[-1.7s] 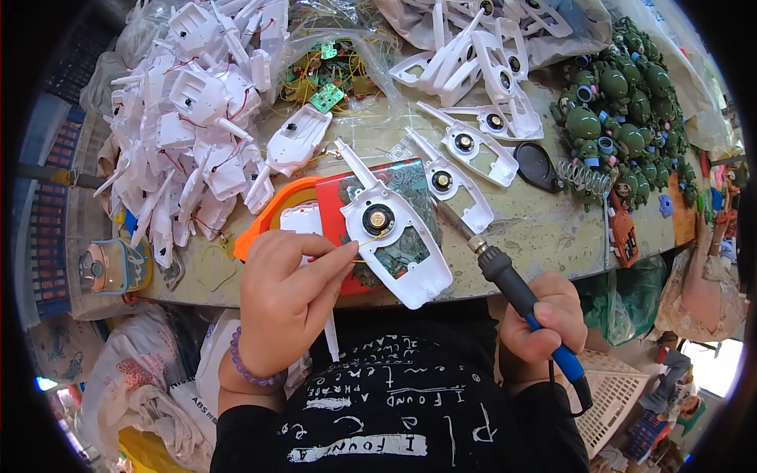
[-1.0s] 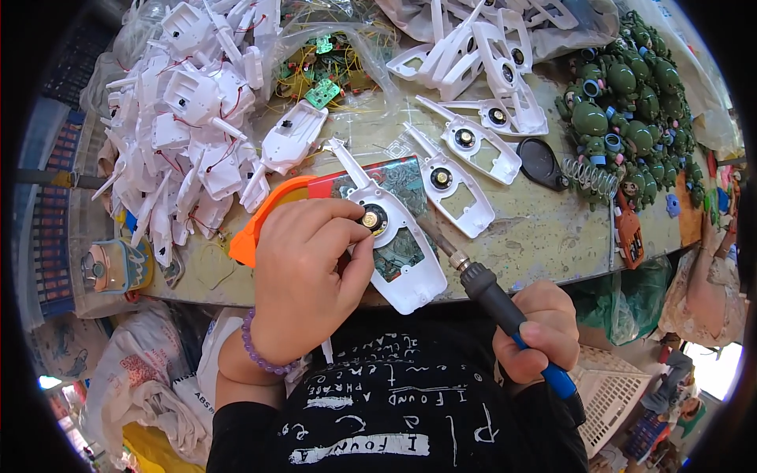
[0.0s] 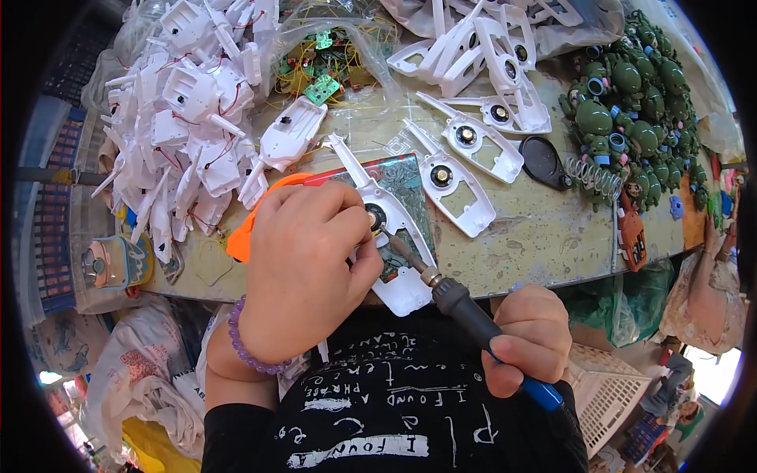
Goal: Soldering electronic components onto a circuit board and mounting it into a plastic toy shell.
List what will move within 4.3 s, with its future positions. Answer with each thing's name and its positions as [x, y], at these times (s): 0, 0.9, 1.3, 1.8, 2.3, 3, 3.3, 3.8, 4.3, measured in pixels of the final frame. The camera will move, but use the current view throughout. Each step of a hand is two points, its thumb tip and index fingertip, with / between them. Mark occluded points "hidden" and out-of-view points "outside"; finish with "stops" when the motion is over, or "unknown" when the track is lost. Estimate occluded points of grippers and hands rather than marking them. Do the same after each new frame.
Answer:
blue and black soldering iron: [471, 315] [592, 271] [652, 221] [618, 194] stops
white front shell with speaker: [388, 238] [388, 238] [388, 238] [388, 238] [393, 230] [373, 231] [350, 212] [322, 203] [321, 203]
green circuit board with yellow wires: hidden hidden hidden hidden [317, 274] [305, 282] [305, 285] [299, 286] [306, 281]
left hand: [359, 241]/[351, 240] [364, 238]/[358, 235] [360, 238]/[353, 237] [362, 237]/[358, 233] [300, 271]/[294, 245] [326, 298]/[291, 249] [323, 302]/[284, 268] [313, 307]/[279, 254] [308, 304]/[290, 275]
right hand: [480, 374]/[495, 346] [611, 341]/[613, 306] [678, 230]/[670, 226] [494, 245]/[506, 227] [342, 175]/[351, 129] [364, 328]/[324, 303] [344, 314]/[314, 283] [334, 308]/[310, 285] [338, 306]/[314, 284]

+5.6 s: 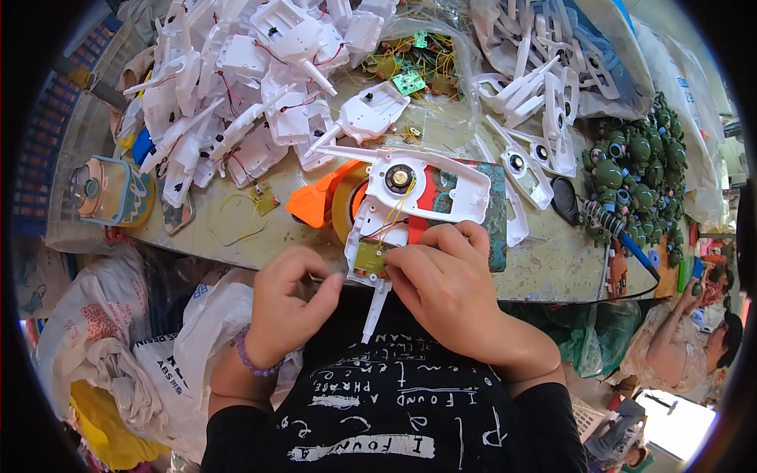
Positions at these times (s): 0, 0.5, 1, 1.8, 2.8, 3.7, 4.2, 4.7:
white front shell with speaker: [416, 183] [416, 183] [396, 179] [379, 236] [239, 356] hidden hidden hidden
white back shell with wires: [377, 239] [376, 234] [380, 232] [373, 249] [241, 360] hidden hidden hidden
white sack of assembled toys: [225, 325] [225, 325] [225, 325] [225, 325] [225, 325] [227, 369] [198, 354] [236, 331]
left hand: [339, 287]/[336, 266] [374, 267]/[393, 286] [374, 263]/[392, 284] [368, 288]/[390, 279] [234, 374]/[223, 361] [239, 366]/[224, 368] [310, 403]/[301, 401] [209, 321]/[190, 317]
right hand: [397, 273]/[395, 264] [404, 258]/[398, 242] [356, 151]/[342, 134] [401, 316]/[384, 302] [410, 339]/[399, 337] [270, 303]/[276, 304] [242, 301]/[246, 297] [306, 311]/[307, 302]

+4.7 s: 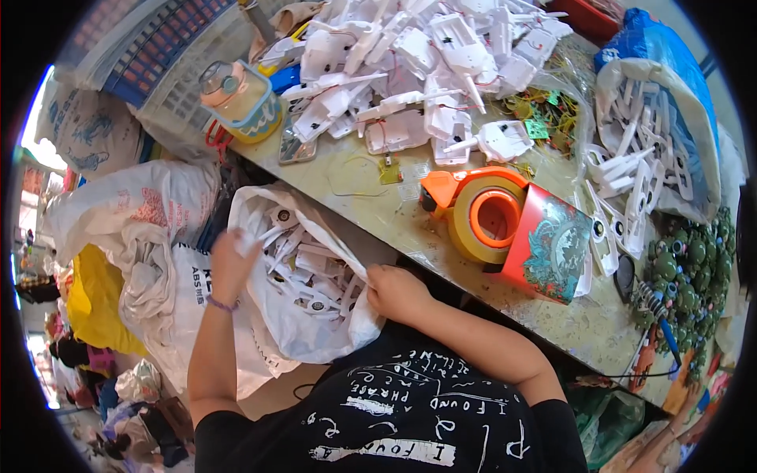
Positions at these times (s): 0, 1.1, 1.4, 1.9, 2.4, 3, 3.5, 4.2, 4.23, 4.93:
white sack of assembled toys: [302, 274] [342, 289] stops
white back shell with wires: [394, 105] [392, 102] [379, 84] [450, 182] [450, 175] [471, 216] [495, 227] stops
green circuit board with yellow wires: [537, 129] [537, 129] [537, 129] [537, 129] [537, 129] [537, 129] [537, 129] [555, 134] [558, 140] [585, 213]
left hand: [267, 260]/[250, 248] [401, 105]/[400, 89] [346, 61]/[347, 50] [402, 158]/[404, 135] [407, 177]/[403, 160] [450, 287]/[466, 277] [523, 144]/[525, 129] [563, 136]/[556, 115] [568, 142]/[563, 119] [574, 235]/[603, 181]
right hand: [371, 288]/[374, 281] [437, 337]/[435, 318] [459, 337]/[457, 321] [466, 342]/[467, 325] [469, 344]/[467, 331] [472, 341]/[471, 328] [488, 348]/[488, 333] [549, 318]/[554, 306] [557, 312]/[565, 298] [591, 245]/[589, 230]

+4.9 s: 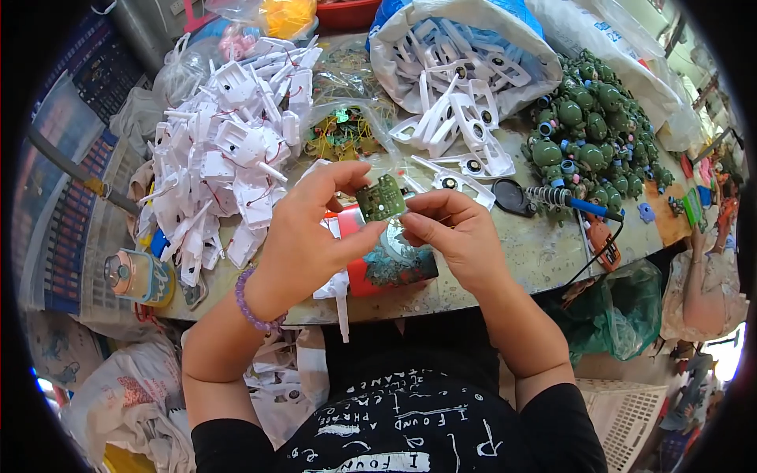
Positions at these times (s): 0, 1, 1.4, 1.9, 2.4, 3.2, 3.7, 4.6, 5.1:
blue and black soldering iron: [570, 201] [570, 201] [570, 201] [570, 201] [570, 201] [570, 201] [570, 201] [482, 304] [423, 293]
green circuit board with yellow wires: [381, 199] [366, 180] [430, 126] [376, 227] [374, 222] [377, 223] stops
left hand: [374, 227]/[364, 166] [363, 209]/[345, 155] [319, 193]/[306, 156] [331, 240]/[328, 231] [347, 250]/[346, 240] [355, 253]/[354, 245] [347, 256]/[347, 248] [357, 250]/[354, 247] [358, 248]/[358, 244]
right hand: [407, 218]/[402, 205] [413, 184]/[414, 167] [421, 146]/[423, 115] [386, 230]/[379, 198] [374, 242]/[367, 224] [384, 243]/[374, 221] [558, 221]/[570, 221] [530, 367]/[529, 334] [430, 356]/[446, 330]

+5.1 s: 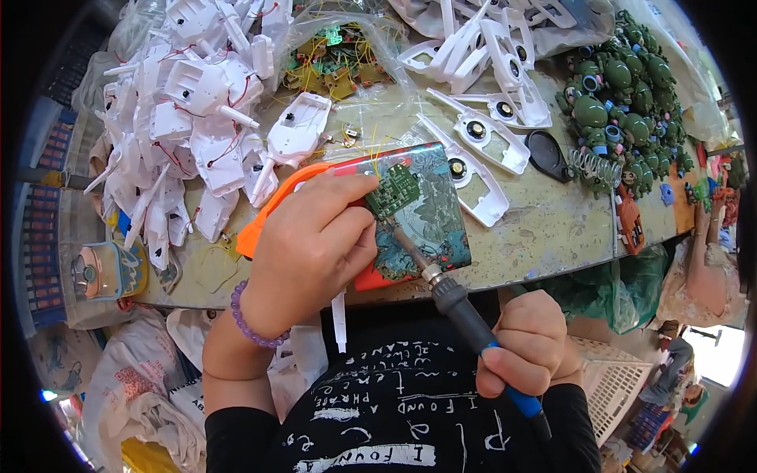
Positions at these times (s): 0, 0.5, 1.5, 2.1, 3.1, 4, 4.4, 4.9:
blue and black soldering iron: [464, 315] [456, 314] [474, 311] [542, 295] [522, 268] [500, 272] [472, 303] [473, 297]
green circuit board with yellow wires: [392, 192] [392, 193] [391, 193] [389, 191] [374, 201] [372, 201] [376, 197] [375, 192]
left hand: [362, 222]/[362, 219] [359, 224]/[361, 219] [361, 223]/[364, 218] [337, 246]/[354, 228] [351, 248]/[351, 238] [349, 238]/[343, 230] [352, 232]/[350, 228] [353, 228]/[349, 225]
right hand: [461, 381]/[486, 357] [451, 380]/[471, 356] [471, 381]/[495, 352] [573, 363]/[571, 325] [566, 321]/[558, 288] [542, 337]/[540, 291] [482, 362]/[502, 336] [481, 358]/[497, 331]

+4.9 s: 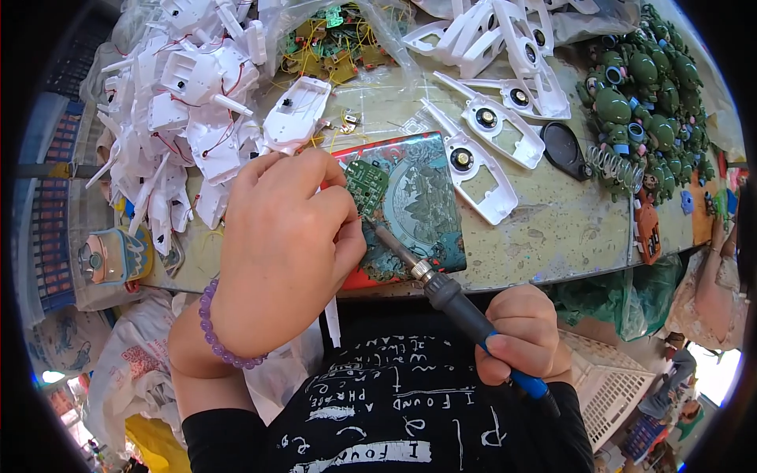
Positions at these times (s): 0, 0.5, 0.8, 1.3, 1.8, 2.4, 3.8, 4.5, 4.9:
blue and black soldering iron: [461, 310] [464, 299] [465, 299] [495, 291] [467, 298] [540, 287] [519, 292] [576, 266] [575, 260]
thin solder wire: hidden hidden hidden hidden hidden hidden [273, 255] [400, 242] [405, 236]
left hand: [341, 223]/[335, 221] [342, 220]/[338, 216] [342, 218]/[338, 214] [342, 217]/[339, 213] [343, 217]/[339, 213] [217, 229]/[208, 205] [273, 262]/[263, 261] [373, 253]/[383, 257] [377, 247]/[386, 255]
right hand: [468, 370]/[487, 344] [476, 353]/[492, 328] [477, 350]/[492, 328] [499, 354]/[522, 323] [470, 349]/[492, 325] [573, 344]/[570, 310] [565, 355]/[558, 314] [637, 296]/[611, 282] [639, 281]/[613, 272]

